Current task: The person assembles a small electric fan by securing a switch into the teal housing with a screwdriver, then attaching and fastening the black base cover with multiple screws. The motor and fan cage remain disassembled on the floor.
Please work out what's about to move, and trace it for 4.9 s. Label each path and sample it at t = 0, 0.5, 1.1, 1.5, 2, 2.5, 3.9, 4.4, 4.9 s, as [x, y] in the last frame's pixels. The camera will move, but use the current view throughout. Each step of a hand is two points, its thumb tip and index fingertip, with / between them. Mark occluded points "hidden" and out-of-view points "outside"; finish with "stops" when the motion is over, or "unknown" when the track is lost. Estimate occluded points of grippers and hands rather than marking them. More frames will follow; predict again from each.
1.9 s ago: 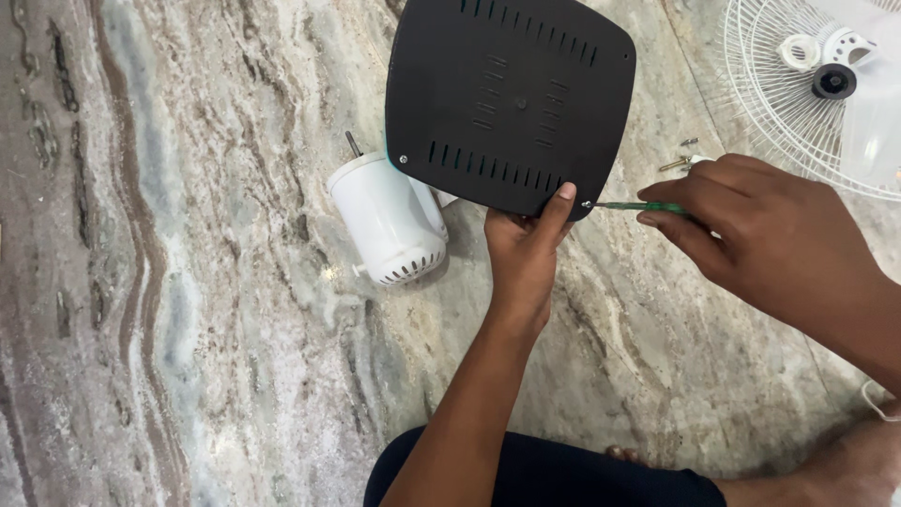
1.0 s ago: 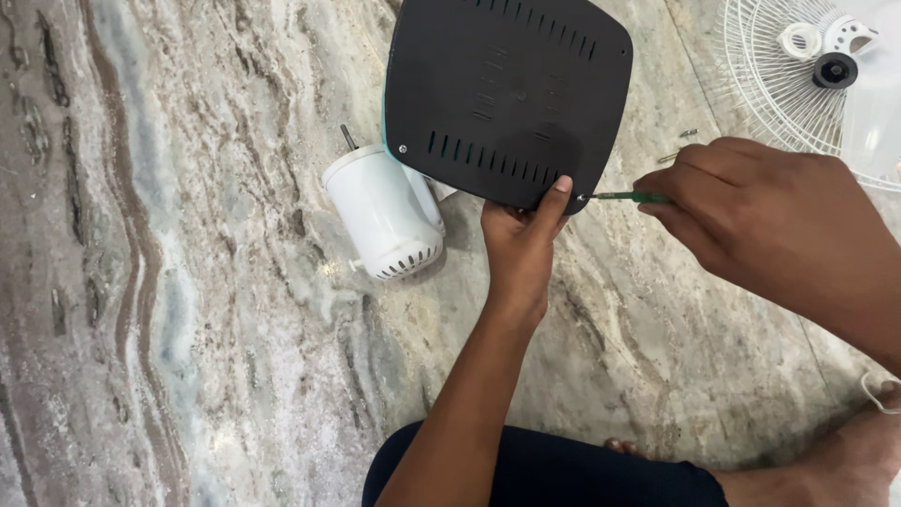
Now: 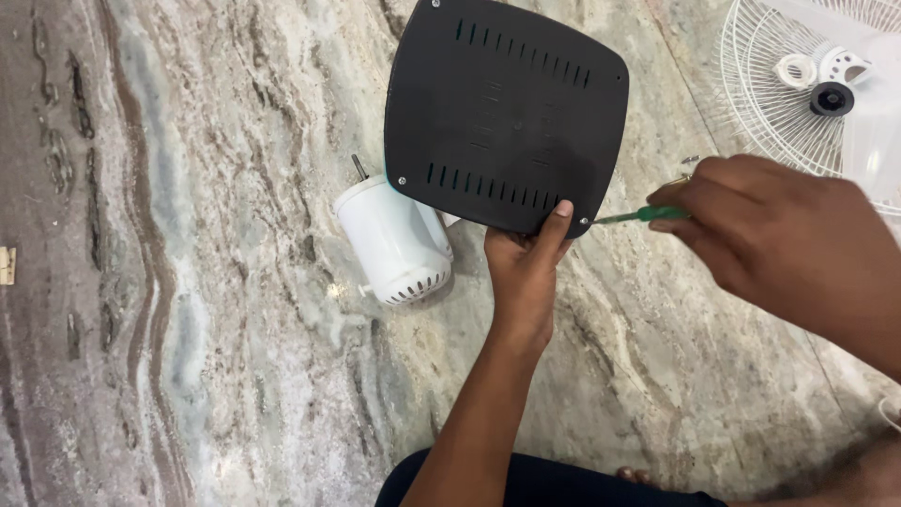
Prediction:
right hand: [662, 238]/[668, 208] [669, 232]/[661, 205] [664, 229]/[668, 204] [655, 239]/[653, 194] [651, 241]/[669, 207] [653, 239]/[674, 207] [642, 248]/[672, 218] [644, 247]/[675, 219] [644, 246]/[667, 215]

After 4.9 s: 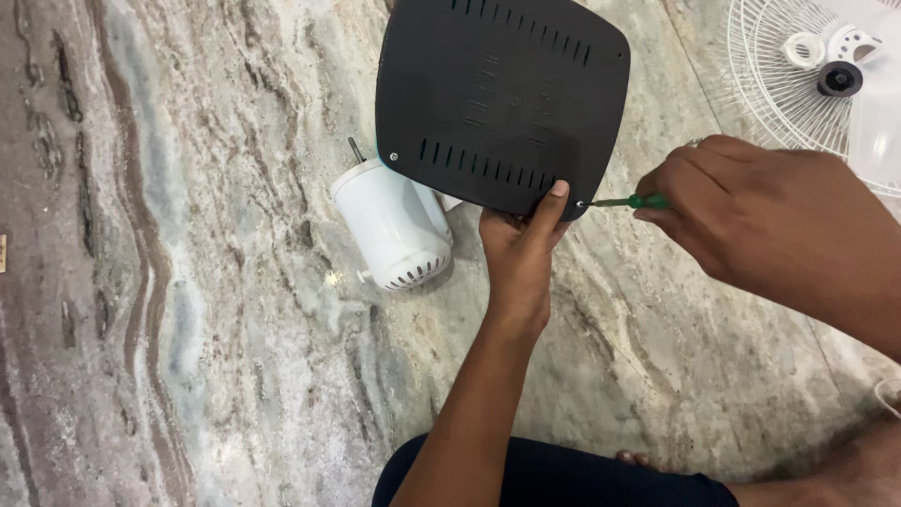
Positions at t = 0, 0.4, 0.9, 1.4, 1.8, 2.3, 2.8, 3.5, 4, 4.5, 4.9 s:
fan body with black base cover and white motor: [503, 100] [501, 102] [505, 101] [503, 102] [502, 101] [500, 101] [499, 98] [479, 103] [475, 103] [464, 105] [472, 111]
green-handled screwdriver: [642, 201] [637, 201] [634, 206] [635, 206] [637, 199] [638, 203] [636, 203] [600, 206] [596, 203] [578, 207] [589, 205]
small silver screw: [580, 204] [577, 205] [578, 206] [578, 206] [577, 205] [578, 205] [578, 202] [560, 210] [561, 206] [540, 206] [542, 212]
left hand: [560, 188]/[549, 170] [559, 188]/[547, 171] [559, 188]/[547, 171] [558, 188]/[547, 171] [557, 186]/[546, 169] [558, 185]/[544, 167] [556, 183]/[545, 168] [534, 187]/[528, 174] [529, 185]/[526, 171] [510, 175]/[516, 174] [513, 178]/[510, 170]
right hand: [648, 225]/[672, 193] [639, 225]/[656, 187] [641, 236]/[670, 206] [640, 230]/[661, 202] [653, 222]/[662, 179] [646, 230]/[676, 201] [644, 235]/[668, 201] [622, 239]/[666, 197] [672, 212]/[629, 186] [651, 209]/[613, 182] [611, 231]/[659, 220]

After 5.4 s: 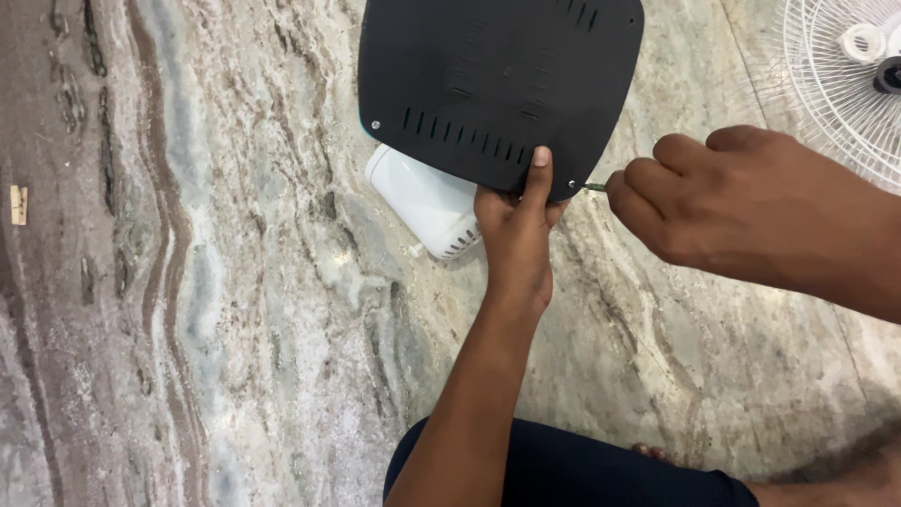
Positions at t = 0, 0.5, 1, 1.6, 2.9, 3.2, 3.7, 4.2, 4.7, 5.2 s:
fan body with black base cover and white motor: [500, 72] [511, 82] [496, 74] [509, 82] [505, 80] [508, 81] [516, 85] [496, 78] [499, 78] [511, 82]
green-handled screwdriver: [602, 187] [616, 193] [598, 189] [604, 200] [603, 197] [608, 198] [613, 200] [650, 191] [640, 199] [598, 202]
left hand: [541, 150]/[533, 138] [548, 156]/[540, 145] [537, 153]/[532, 142] [546, 161]/[534, 150] [546, 162]/[540, 151] [548, 161]/[538, 150] [554, 164]/[540, 153] [541, 157]/[528, 139] [545, 158]/[534, 140] [554, 163]/[540, 151]
right hand: [674, 195]/[661, 175] [624, 216]/[641, 204] [676, 204]/[634, 177] [625, 222]/[636, 205] [644, 213]/[617, 191] [605, 217]/[617, 205] [615, 194]/[614, 211] [646, 216]/[643, 179] [622, 222]/[630, 193] [657, 221]/[623, 194]

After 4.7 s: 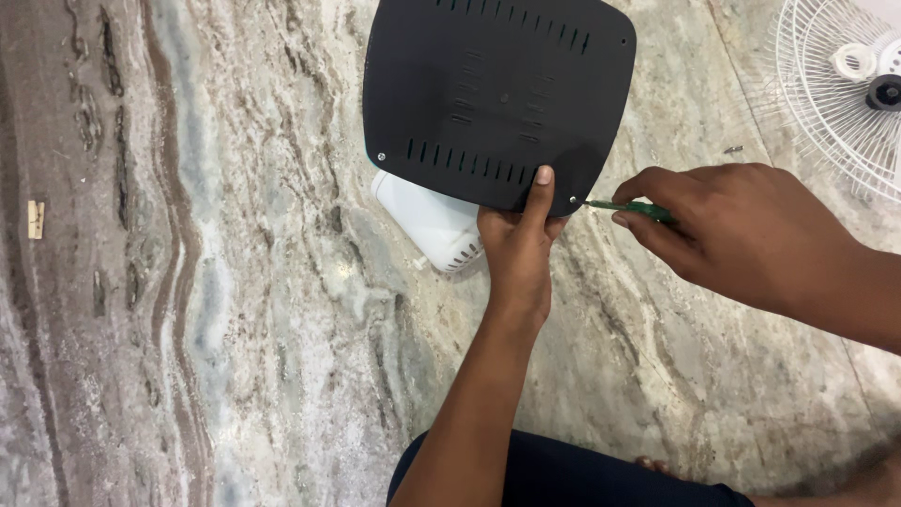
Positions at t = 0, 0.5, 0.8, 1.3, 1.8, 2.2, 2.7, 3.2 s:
fan body with black base cover and white motor: [500, 96] [512, 99] [513, 103] [515, 102] [516, 103] [519, 104] [533, 107] [569, 121]
green-handled screwdriver: [638, 210] [598, 213] [601, 215] [607, 212] [644, 215] [652, 214] [717, 209] [762, 206]
small silver screw: [573, 200] [575, 205] [575, 207] [575, 207] [575, 209] [576, 210] [548, 238] [549, 256]
left hand: [544, 171]/[534, 154] [554, 175]/[541, 164] [554, 178]/[539, 164] [554, 176]/[543, 166] [554, 178]/[536, 165] [556, 179]/[540, 164] [552, 173]/[508, 165] [563, 182]/[526, 165]
right hand: [620, 232]/[629, 204] [655, 231]/[622, 205] [627, 240]/[626, 217] [599, 233]/[613, 226] [605, 220]/[614, 215] [614, 215]/[621, 220] [672, 265]/[677, 273] [745, 221]/[758, 201]

